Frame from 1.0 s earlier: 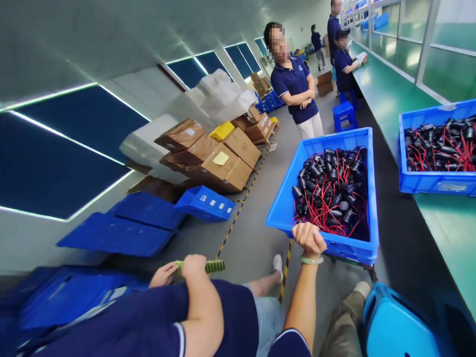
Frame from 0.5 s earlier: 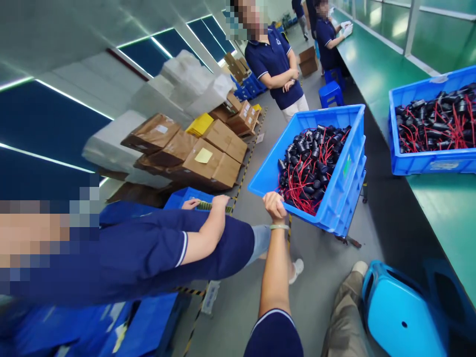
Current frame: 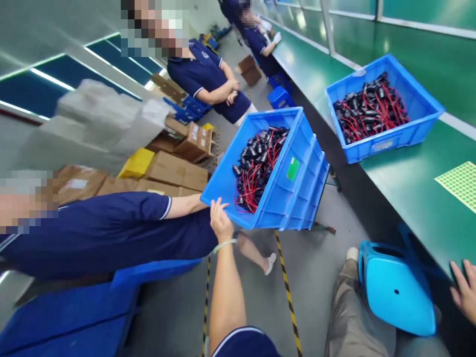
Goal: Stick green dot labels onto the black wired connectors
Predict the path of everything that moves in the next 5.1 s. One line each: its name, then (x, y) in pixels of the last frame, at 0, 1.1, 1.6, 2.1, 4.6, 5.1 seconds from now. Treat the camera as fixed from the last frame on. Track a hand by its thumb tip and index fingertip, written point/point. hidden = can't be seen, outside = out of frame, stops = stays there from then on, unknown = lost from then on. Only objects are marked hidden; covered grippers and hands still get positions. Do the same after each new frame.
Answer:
stack of blue crates of connectors: (268, 174) (299, 120) stops
single blue crate of connectors: (378, 111) (378, 93) (367, 116) (365, 116) (365, 118) (365, 120)
left hand: (222, 211)/(230, 210) (386, 131)/(384, 124) (388, 125)/(376, 131) (394, 128)/(380, 127) (412, 128)/(405, 109) (362, 134)/(355, 138)

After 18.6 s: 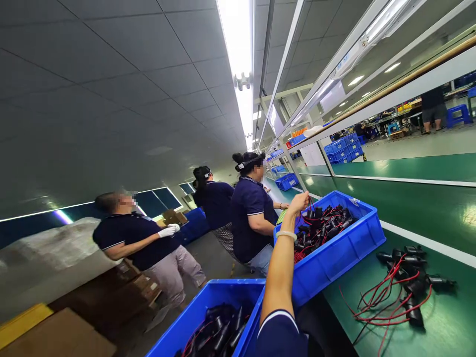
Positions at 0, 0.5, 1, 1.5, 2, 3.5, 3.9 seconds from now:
bunch of black connectors with red wires: (312, 215) (398, 206) (424, 273) (420, 277) stops
left hand: (313, 192)/(311, 201) (389, 170)/(382, 188) (421, 288)/(419, 295) outside outside outside outside

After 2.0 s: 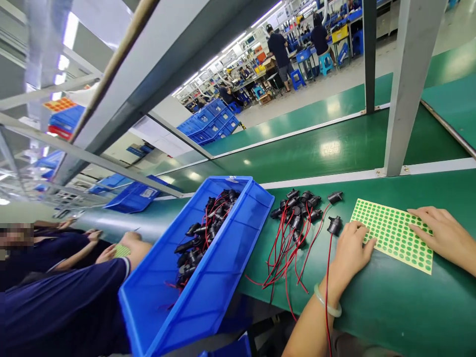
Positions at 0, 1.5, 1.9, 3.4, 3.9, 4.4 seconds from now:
sheet of green dot labels: (392, 234) (392, 250) (389, 268) hidden hidden (410, 340)
left hand: (377, 242)/(373, 234) (369, 232)/(359, 218) (362, 226)/(355, 216) unknown
right hand: (411, 227)/(407, 213) (394, 249)/(397, 229) (386, 260)/(388, 241) unknown

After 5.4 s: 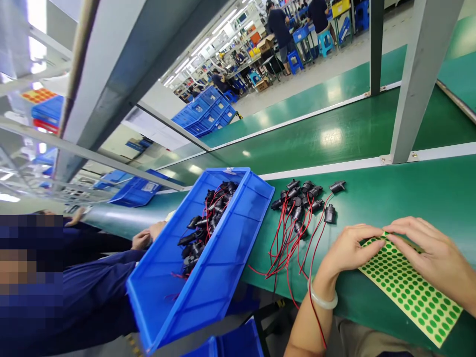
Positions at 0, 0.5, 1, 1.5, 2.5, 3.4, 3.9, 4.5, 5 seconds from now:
sheet of green dot labels: (411, 286) (413, 296) (408, 302) (401, 302) (387, 295) stops
black connector with red wire: (338, 187) (338, 187) (338, 187) (338, 187) (341, 212) (358, 223) stops
green dot label: hidden hidden (390, 243) (394, 243) (398, 218) (367, 226) (365, 226) stops
left hand: (387, 246)/(391, 241) (391, 249)/(398, 250) (388, 252)/(396, 253) (385, 253)/(392, 250) (356, 208)/(342, 204) (362, 228)/(361, 215) (362, 228)/(359, 215) (360, 229)/(356, 215) (366, 227)/(362, 218)
right hand: (391, 241)/(384, 234) (393, 245)/(391, 242) (391, 247)/(396, 247) (398, 243)/(399, 242) (405, 217)/(391, 210) (370, 227)/(369, 228) (368, 226)/(367, 228) (362, 224)/(365, 219) (367, 226)/(369, 224)

